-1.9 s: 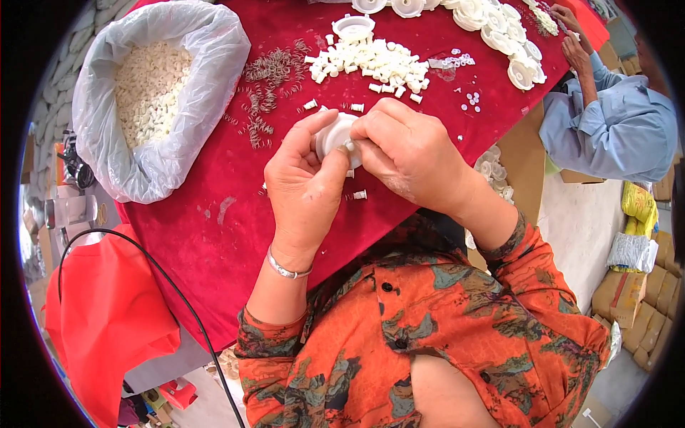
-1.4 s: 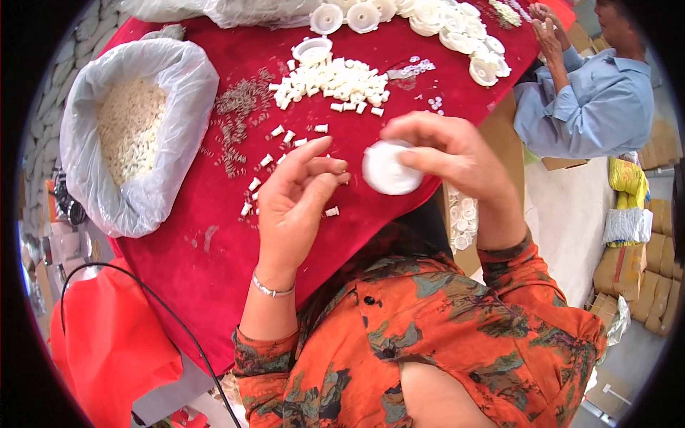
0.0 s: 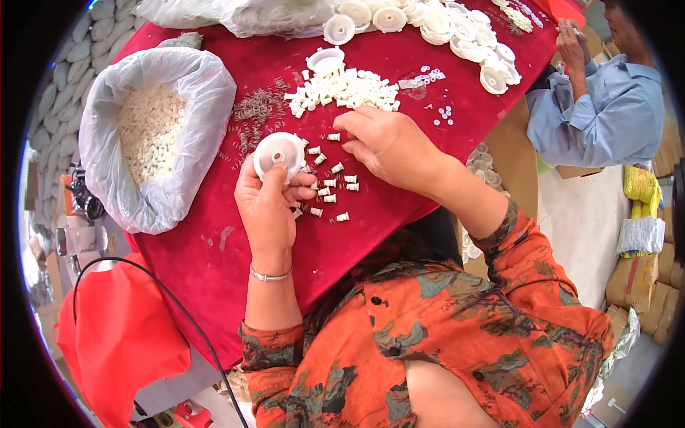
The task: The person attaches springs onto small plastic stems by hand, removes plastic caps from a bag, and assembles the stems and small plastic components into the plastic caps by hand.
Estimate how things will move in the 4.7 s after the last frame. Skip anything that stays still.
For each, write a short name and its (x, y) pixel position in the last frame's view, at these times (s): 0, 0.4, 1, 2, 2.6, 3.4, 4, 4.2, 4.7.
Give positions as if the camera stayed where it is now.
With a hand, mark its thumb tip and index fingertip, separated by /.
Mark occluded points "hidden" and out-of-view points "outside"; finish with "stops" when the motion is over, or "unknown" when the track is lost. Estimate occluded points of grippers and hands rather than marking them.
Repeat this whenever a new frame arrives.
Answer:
white round plastic cap: (279, 156) (278, 153) (307, 154) (318, 160) (324, 176) (326, 172) (320, 166) stops
small white stem with spring: (334, 137) (333, 141) (316, 162) hidden hidden hidden hidden hidden hidden
left hand: (279, 161)/(283, 148) (281, 161)/(271, 138) (310, 171)/(295, 132) (312, 177)/(312, 141) (305, 171)/(327, 155) (304, 181)/(298, 152) (301, 177)/(293, 151) (301, 175)/(293, 148) (307, 175)/(299, 148)
right hand: (347, 149)/(340, 133) (343, 146)/(342, 139) (327, 168)/(330, 159) (327, 162)/(337, 150) (343, 175)/(337, 162) (362, 157)/(350, 143) (429, 71)/(420, 69) (432, 71)/(429, 67) (380, 131)/(382, 124)

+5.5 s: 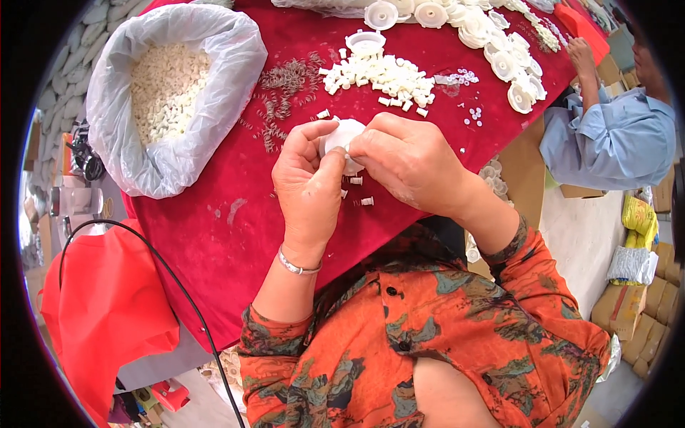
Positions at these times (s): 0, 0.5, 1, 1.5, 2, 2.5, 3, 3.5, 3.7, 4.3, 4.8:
white round plastic cap: (365, 43) (365, 43) (365, 43) (365, 43) (363, 43) (312, 139) (319, 128) (338, 131) (345, 133) (351, 137) (354, 142)
small white stem with spring: hidden hidden hidden (368, 150) (368, 150) (368, 150) (369, 140) (351, 141) (348, 139) hidden hidden
left hand: (339, 151)/(336, 125) (343, 147)/(334, 120) (347, 152)/(345, 127) (332, 144)/(339, 130) (314, 138)/(319, 125) (302, 131)/(310, 115) (317, 141)/(306, 108) (336, 146)/(324, 113) (340, 148)/(330, 115) (342, 151)/(339, 118) (340, 157)/(345, 126)
right hand: (366, 160)/(360, 152) (360, 154)/(364, 145) (376, 137)/(371, 120) (492, 192)/(497, 187) (383, 45)/(373, 40) (375, 136)/(365, 120) (378, 149)/(377, 140) (359, 150)/(364, 141) (357, 149)/(363, 139) (358, 142)/(367, 126) (359, 145)/(369, 130)

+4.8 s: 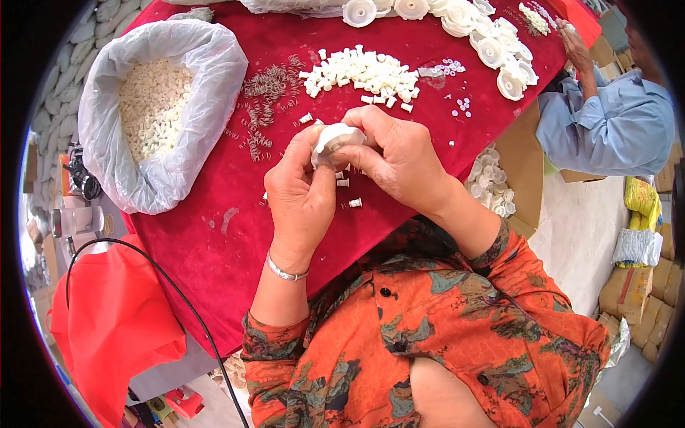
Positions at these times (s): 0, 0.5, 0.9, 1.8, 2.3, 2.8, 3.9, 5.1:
white round plastic cap: (337, 144) (344, 157) (347, 164) (341, 155) (324, 147) (335, 151) (322, 140) hidden
left hand: (326, 160)/(329, 128) (311, 142)/(329, 122) (327, 158)/(347, 138) (325, 171)/(327, 129) (311, 159)/(307, 122) (324, 157)/(324, 124) (324, 149)/(314, 119) (318, 151)/(327, 135)
right hand: (343, 146)/(353, 130) (358, 156)/(361, 141) (365, 168)/(366, 160) (413, 106)/(400, 87) (441, 72)/(436, 69) (356, 153)/(353, 146) (344, 151)/(344, 146) (441, 66)/(442, 59)

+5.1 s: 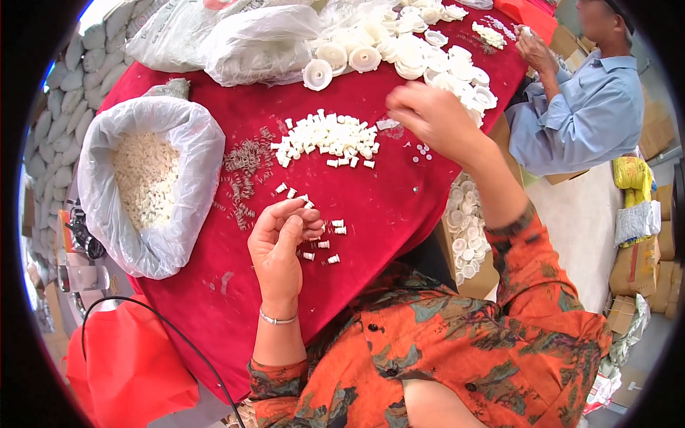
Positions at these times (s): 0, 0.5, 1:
white round plastic cap: (317, 74) (292, 112) (273, 213)
left hand: (294, 217)/(299, 201) (263, 210)/(262, 188) (257, 207)/(261, 185)
right hand: (394, 115)/(395, 108) (320, 123)/(312, 115) (351, 220)/(341, 209)

